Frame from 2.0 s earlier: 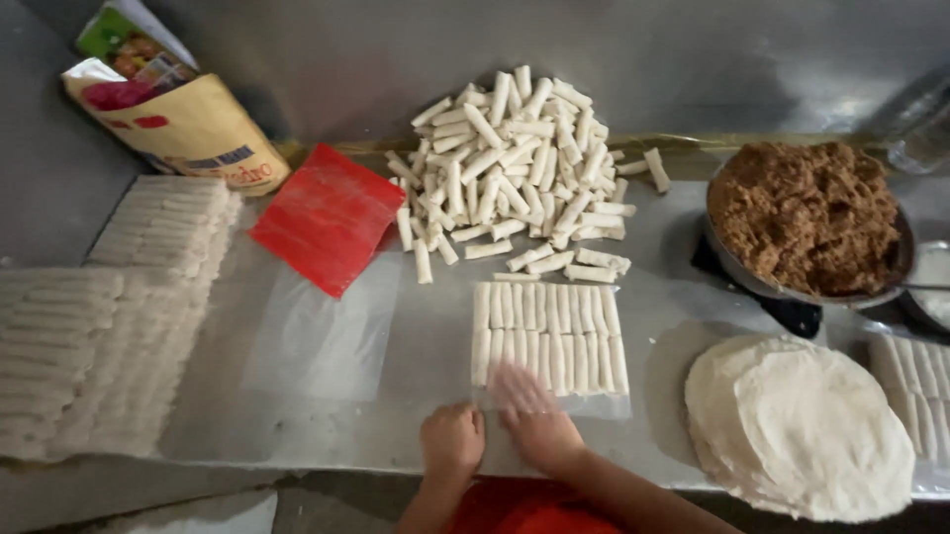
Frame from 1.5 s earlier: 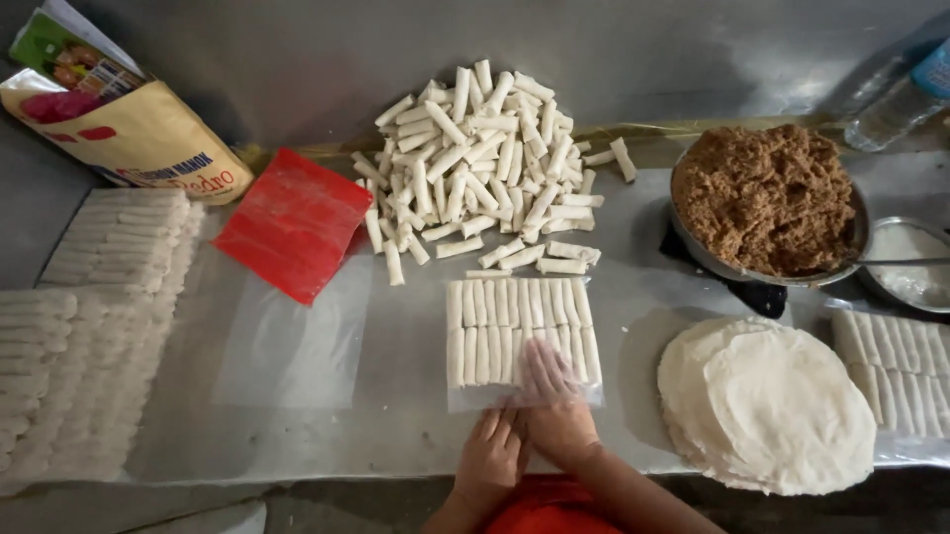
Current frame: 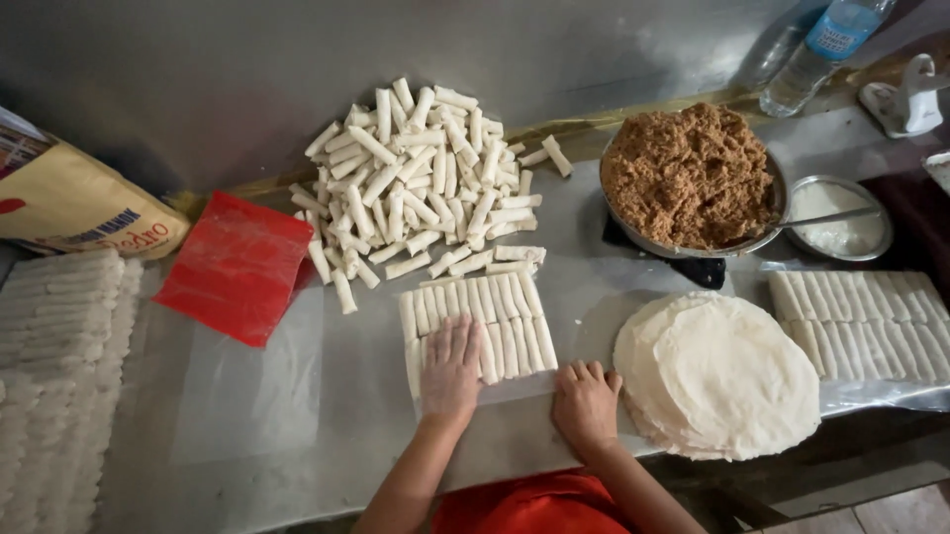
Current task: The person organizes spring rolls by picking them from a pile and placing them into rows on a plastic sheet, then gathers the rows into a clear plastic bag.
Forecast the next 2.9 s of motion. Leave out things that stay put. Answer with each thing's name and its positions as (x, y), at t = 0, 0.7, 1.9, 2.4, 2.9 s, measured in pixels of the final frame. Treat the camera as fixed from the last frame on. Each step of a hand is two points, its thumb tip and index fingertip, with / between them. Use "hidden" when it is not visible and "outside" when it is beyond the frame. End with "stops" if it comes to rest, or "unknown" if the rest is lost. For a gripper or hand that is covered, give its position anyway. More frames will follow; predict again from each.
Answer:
clear plastic bag of spring rolls: (478, 335) (474, 334) (495, 328) (514, 374) (493, 389)
left hand: (484, 382)/(476, 321) (561, 374)/(509, 301) (404, 384)/(412, 379) (418, 375)/(420, 342) (429, 392)/(422, 395)
right hand: (565, 381)/(564, 385) (564, 386)/(565, 389) (601, 351)/(580, 336) (627, 351)/(615, 359) (523, 397)/(524, 365)

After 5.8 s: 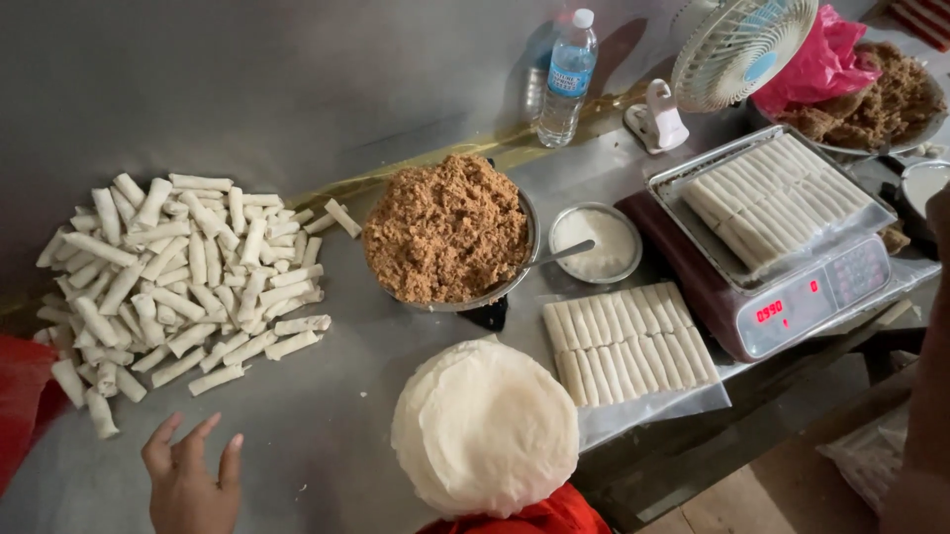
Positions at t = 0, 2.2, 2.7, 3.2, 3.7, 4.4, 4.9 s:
clear plastic bag of spring rolls: (779, 200) (779, 223) (782, 264) (786, 312) (700, 372) (650, 374) (641, 332)
left hand: (237, 438)/(218, 423) (213, 497)/(192, 481) (210, 496)/(187, 482) (235, 450)/(219, 429) (223, 446)/(212, 423) (245, 437)/(239, 414) (254, 440)/(247, 418)
right hand: (888, 198)/(899, 214) (801, 350)/(782, 316) unknown

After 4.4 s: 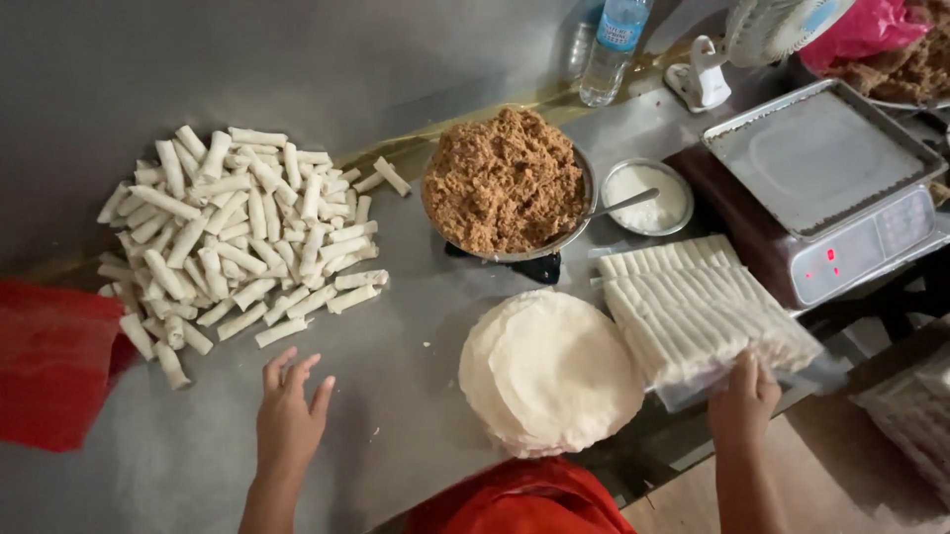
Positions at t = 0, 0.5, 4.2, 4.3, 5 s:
clear plastic bag of spring rolls: (708, 322) (695, 283) hidden hidden hidden
red plastic sheet: (52, 363) (52, 363) hidden (325, 429) (309, 415)
right hand: (747, 356)/(746, 364) (719, 347)/(718, 371) (185, 313)/(164, 274) (218, 313)/(181, 279) (324, 344)/(309, 319)

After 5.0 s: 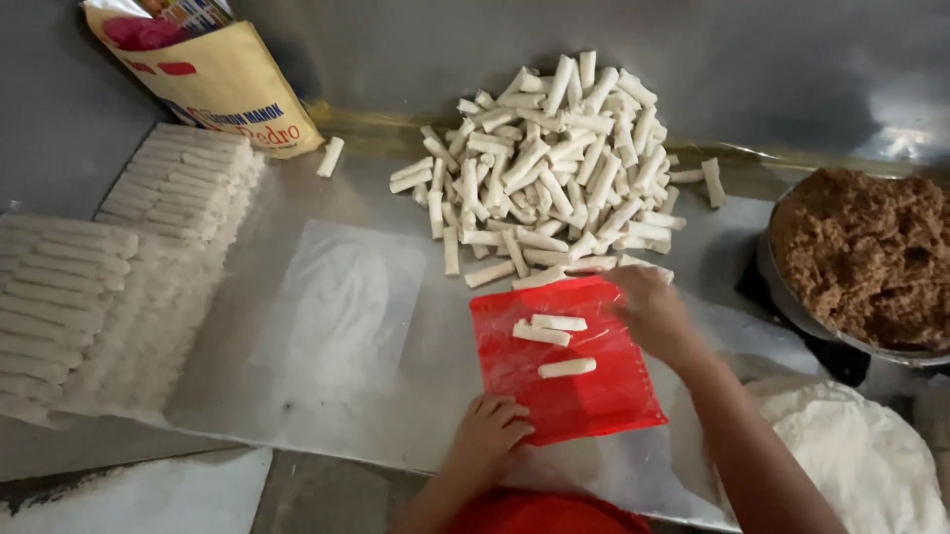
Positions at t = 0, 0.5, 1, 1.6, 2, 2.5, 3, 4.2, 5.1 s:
spring roll: (567, 368) (567, 368) (517, 384) (525, 444) (529, 445) (524, 450) (533, 445) (534, 440) (542, 444)
spring roll: (540, 335) (535, 332) (541, 386) (557, 388) (514, 432) (515, 440) (518, 428) (537, 430) (537, 430)
spring roll: (558, 322) (558, 322) (558, 322) (558, 322) (558, 322) (558, 322) (558, 322) (515, 392) (537, 416)
left hand: (529, 446)/(532, 429) (513, 447)/(512, 443) (509, 398)/(517, 381) (506, 451)/(507, 439) (505, 448)/(503, 441) (517, 463)/(488, 440) (509, 443)/(496, 443) (518, 439)/(520, 420) (517, 440)/(520, 412)
right hand: (610, 306)/(606, 275) (550, 348)/(557, 340) (550, 385)/(548, 377) (573, 391)/(546, 377) (524, 430)/(525, 432) (527, 434)/(525, 437) (531, 424)/(530, 427) (517, 385)/(515, 400) (505, 374)/(515, 387)

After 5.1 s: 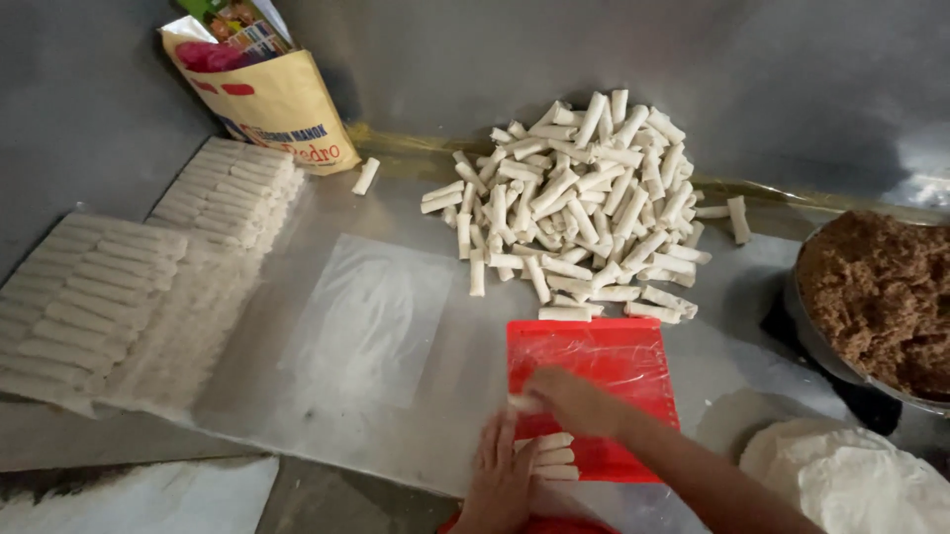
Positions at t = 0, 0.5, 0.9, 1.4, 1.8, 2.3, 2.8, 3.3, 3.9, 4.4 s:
spring roll: (524, 402) (556, 432) stops
spring roll: (477, 273) (476, 274) (484, 294) (560, 362) (551, 416) stops
spring roll: (463, 234) (463, 234) (463, 234) (463, 234) (463, 234) (464, 237) (479, 327) (558, 404) stops
spring roll: hidden hidden hidden hidden hidden hidden hidden hidden (534, 384) (560, 394)
left hand: (532, 468)/(536, 439) (539, 479)/(537, 433) (548, 475)/(537, 427) (569, 482)/(542, 423) (571, 477)/(551, 417) (576, 485)/(551, 414) (563, 481)/(544, 408) (567, 478)/(545, 406) (587, 495)/(561, 401) (583, 503)/(556, 394)
right hand: (524, 399)/(533, 412) (487, 295)/(490, 297) (500, 309)/(498, 306) (572, 373)/(567, 371) (553, 410)/(551, 412) (480, 249)/(477, 253) (488, 323)/(502, 335) (552, 287)/(536, 290) (548, 380)/(551, 389) (549, 278)/(562, 253)

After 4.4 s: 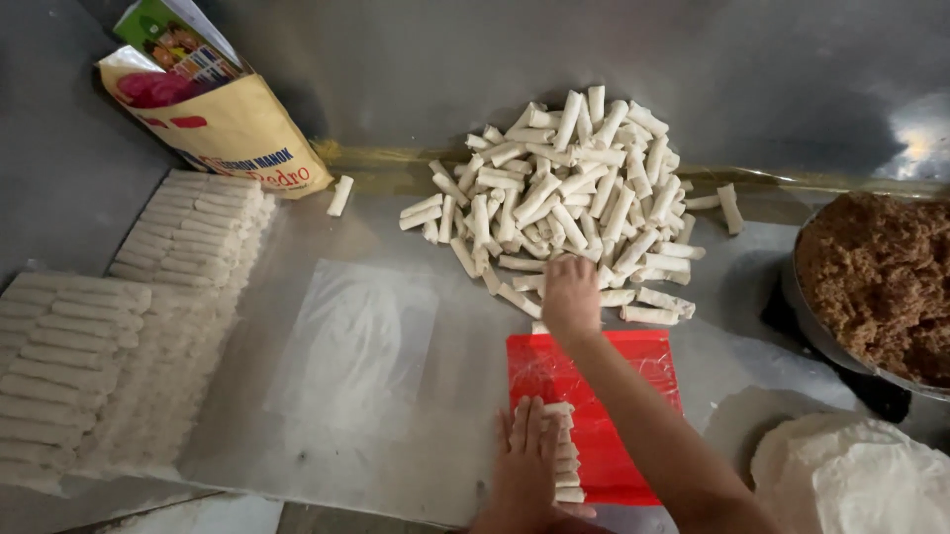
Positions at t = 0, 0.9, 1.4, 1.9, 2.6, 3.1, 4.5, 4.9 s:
spring roll: hidden hidden (548, 399) (557, 416) stops
spring roll: (518, 300) (518, 300) (518, 300) (517, 305) (555, 401) stops
spring roll: hidden hidden hidden hidden (532, 285) (521, 298) (552, 388) (552, 390)
left hand: (594, 521)/(557, 412) (594, 513)/(561, 416) (599, 506)/(551, 403) (563, 453)/(554, 402) (603, 500)/(549, 403) (597, 503)/(544, 402) (591, 472)/(545, 390) (530, 413)/(542, 387)
right hand: (540, 289)/(551, 262) (609, 276)/(606, 263) (546, 385)/(550, 390) (525, 312)/(533, 302) (553, 284)/(544, 283) (527, 303)/(535, 312) (540, 328)/(538, 334) (511, 289)/(508, 272)

